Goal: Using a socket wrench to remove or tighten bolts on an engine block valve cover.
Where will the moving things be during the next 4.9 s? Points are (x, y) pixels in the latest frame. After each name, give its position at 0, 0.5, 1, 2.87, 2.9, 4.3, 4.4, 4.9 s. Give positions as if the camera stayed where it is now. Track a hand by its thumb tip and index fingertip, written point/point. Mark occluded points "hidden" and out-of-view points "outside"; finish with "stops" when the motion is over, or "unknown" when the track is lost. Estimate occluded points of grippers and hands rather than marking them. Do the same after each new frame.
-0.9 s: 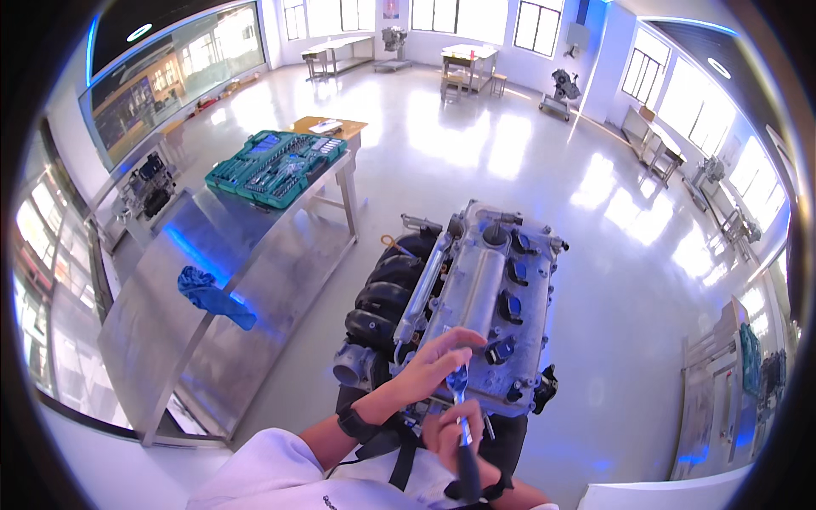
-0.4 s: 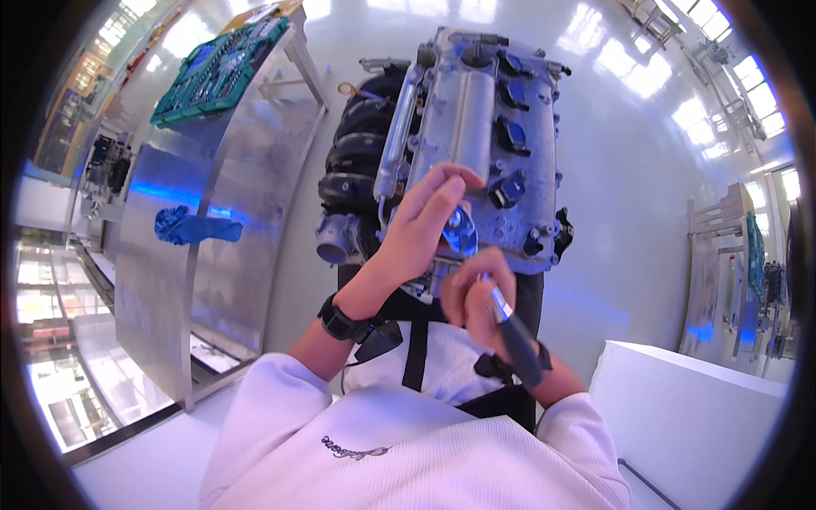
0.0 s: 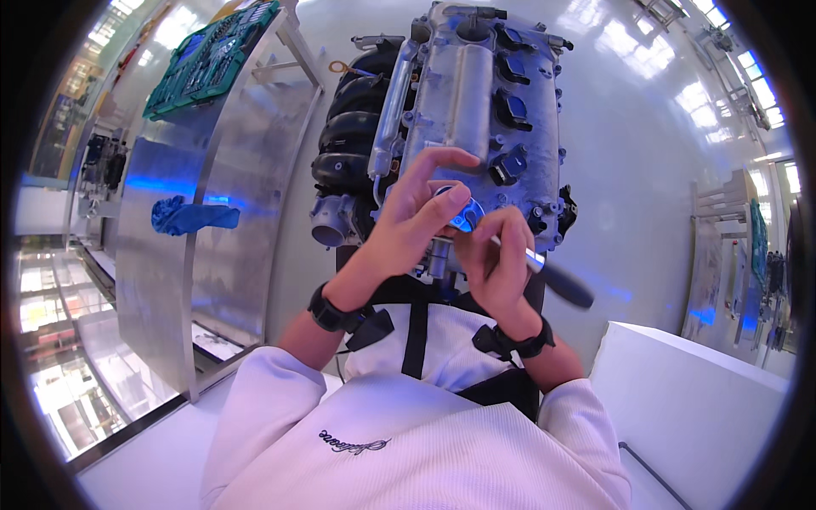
chrome ratchet wrench with black grip: (516, 250) (514, 255) (527, 222) (604, 277) (604, 276) (520, 213) (520, 212) (483, 268)
left hand: (463, 184)/(477, 164) (449, 172)/(469, 163) (447, 175)/(479, 170) (427, 232)/(423, 212) (428, 234)/(424, 214) (434, 231)/(430, 192) (436, 231)/(432, 191) (461, 238)/(455, 184)
right hand: (514, 215)/(472, 238) (502, 214)/(457, 239) (500, 186)/(476, 188) (630, 267)/(614, 274) (630, 267)/(613, 274) (553, 185)/(519, 198) (549, 185)/(515, 196) (503, 254)/(501, 229)

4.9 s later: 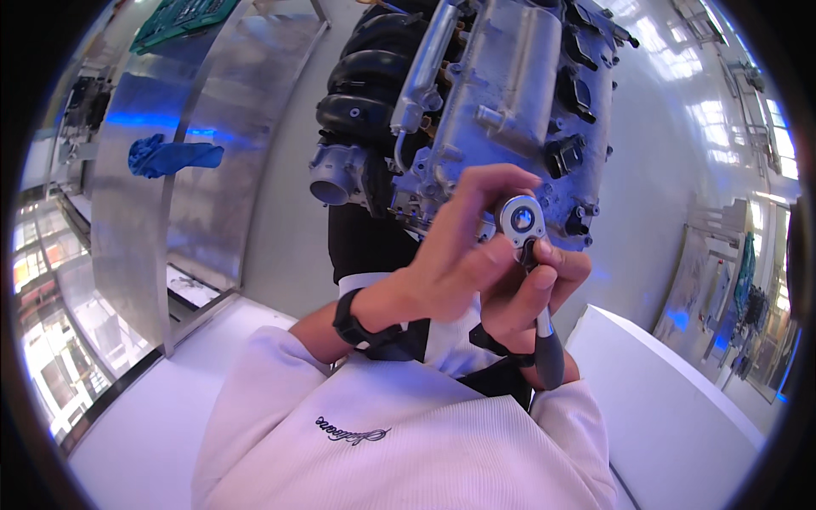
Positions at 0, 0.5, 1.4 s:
chrome ratchet wrench with black grip: (537, 283) (565, 269) (579, 239)
left hand: (520, 243)/(519, 173) (547, 205)/(543, 167) (551, 212)/(564, 171)
right hand: (565, 274)/(562, 240) (574, 271)/(557, 246) (555, 240)/(547, 224)

